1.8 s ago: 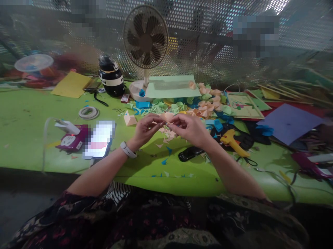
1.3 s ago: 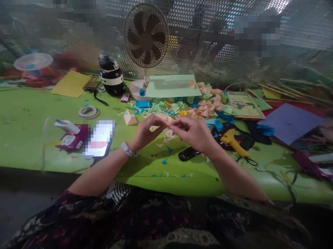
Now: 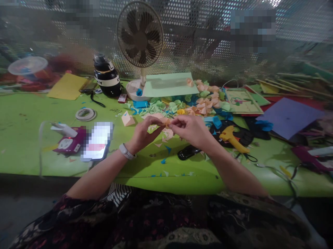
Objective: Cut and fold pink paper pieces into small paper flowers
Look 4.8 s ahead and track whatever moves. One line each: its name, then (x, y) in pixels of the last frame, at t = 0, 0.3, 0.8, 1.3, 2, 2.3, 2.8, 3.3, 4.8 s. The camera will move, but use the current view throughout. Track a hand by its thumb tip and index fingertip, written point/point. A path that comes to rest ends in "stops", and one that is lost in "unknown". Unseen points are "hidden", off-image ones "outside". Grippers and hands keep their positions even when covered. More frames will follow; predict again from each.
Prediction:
left hand: (164, 127)/(161, 124) (164, 127)/(163, 125) (164, 127)/(163, 125) (163, 127)/(162, 124) (164, 129)/(164, 126) (163, 127)/(161, 124) (162, 125)/(160, 119) (164, 128)/(161, 120) (160, 123)/(158, 113)
right hand: (170, 126)/(169, 129) (170, 125)/(170, 129) (170, 125)/(170, 130) (169, 127)/(172, 127) (169, 125)/(173, 118) (169, 126)/(172, 121) (169, 123)/(171, 124) (168, 124)/(167, 124) (169, 120)/(167, 122)

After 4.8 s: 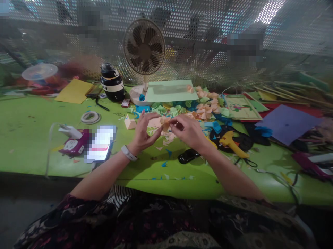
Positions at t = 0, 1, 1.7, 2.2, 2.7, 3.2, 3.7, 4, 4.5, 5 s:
folded pink paper flower: (166, 124) (165, 126) (186, 110) (203, 107) (192, 108) hidden hidden hidden hidden hidden
black-handled scissors: hidden hidden (182, 129) (182, 129) (182, 129) (178, 129) (179, 129) (172, 144) stops
left hand: (161, 127)/(160, 117) (161, 127)/(161, 126) (160, 125)/(158, 128) (151, 114)/(150, 118) (142, 106)/(143, 112) (152, 115)/(152, 121) (155, 119)/(154, 124) (155, 119)/(154, 125) (159, 122)/(157, 129) (163, 124)/(163, 122)
right hand: (170, 124)/(168, 126) (169, 125)/(166, 127) (191, 111)/(189, 112) (205, 104)/(202, 109) (183, 124)/(183, 125) (184, 134)/(182, 127) (184, 135)/(176, 125) (180, 137)/(172, 131) (182, 131)/(183, 126) (181, 124)/(180, 126)

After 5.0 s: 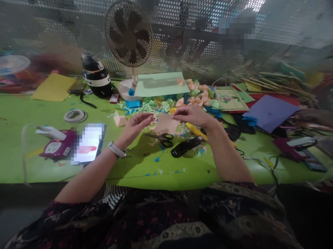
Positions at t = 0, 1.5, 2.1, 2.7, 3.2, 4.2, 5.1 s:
pink paper square: (166, 124) (162, 125) (162, 125) (163, 125) (163, 125) (161, 127) (157, 126)
left hand: (153, 119)/(154, 117) (162, 127)/(164, 128) (161, 127)/(164, 129) (163, 128)/(165, 130) (163, 128)/(164, 130) (163, 132)/(161, 136) (161, 132)/(160, 134)
right hand: (172, 118)/(172, 120) (165, 126)/(170, 130) stops

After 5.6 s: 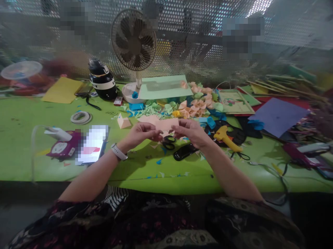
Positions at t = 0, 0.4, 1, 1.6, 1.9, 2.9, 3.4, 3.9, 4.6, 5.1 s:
pink paper square: (167, 127) (166, 126) (164, 127) (162, 124) (161, 125) (164, 128) (165, 129) (166, 129) (164, 133) (164, 131)
left hand: (161, 132)/(158, 135) (160, 131)/(157, 134) (156, 126)/(156, 128) (154, 118)/(157, 122) (153, 118)/(154, 125) (163, 132)/(165, 133) (165, 132)/(168, 133) (165, 133)/(167, 135) (168, 139)/(165, 144) (167, 136)/(163, 141)
right hand: (170, 128)/(170, 129) (172, 131)/(173, 132) (171, 131)/(174, 135) (165, 132)/(165, 138) (164, 132)/(164, 138) (166, 129)/(168, 131) (166, 131)/(168, 133) (167, 129)/(172, 128) (165, 130)/(169, 134) (164, 132)/(172, 139)

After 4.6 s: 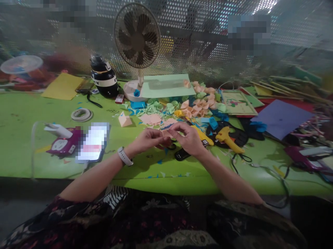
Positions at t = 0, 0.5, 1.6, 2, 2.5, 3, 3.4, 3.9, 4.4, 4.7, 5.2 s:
black-handled scissors: (170, 145) (170, 145) (170, 145) (165, 142) (175, 124) (164, 127) stops
pink paper square: (166, 133) (167, 131) (148, 112) (148, 114) (150, 112) (152, 114) (153, 117) stops
left hand: (170, 139)/(166, 144) (169, 136)/(165, 141) (150, 112)/(148, 115) (150, 112)/(148, 117) (153, 113)/(150, 117) (154, 114)/(152, 119) (159, 119)/(158, 123) (159, 119)/(158, 122) (158, 119)/(158, 122) stops
right hand: (168, 130)/(171, 134) (166, 131)/(174, 139) (173, 142)/(174, 140) (175, 143)/(172, 140) (179, 131)/(180, 125) (166, 134)/(171, 131) (166, 134)/(171, 133) (167, 135)/(171, 134) (167, 134)/(173, 134) stops

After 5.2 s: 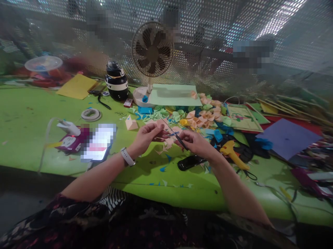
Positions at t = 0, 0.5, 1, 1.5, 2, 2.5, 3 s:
black-handled scissors: (176, 136) (176, 135) (176, 136) (175, 136) (176, 137) (183, 134) (171, 148)
pink paper square: (162, 125) (163, 127) (163, 129) (163, 129) (162, 129) (154, 122) (162, 130)
left hand: (165, 125)/(163, 129) (165, 125)/(163, 130) (164, 125)/(162, 129) (164, 125)/(162, 128) (163, 125)/(161, 127) (151, 117)/(156, 120) (160, 125)/(159, 115)
right hand: (173, 143)/(179, 144) (173, 142)/(180, 144) (173, 143)/(180, 145) (173, 143)/(179, 144) (173, 143)/(179, 145) (180, 137)/(186, 138) (171, 152)/(170, 149)

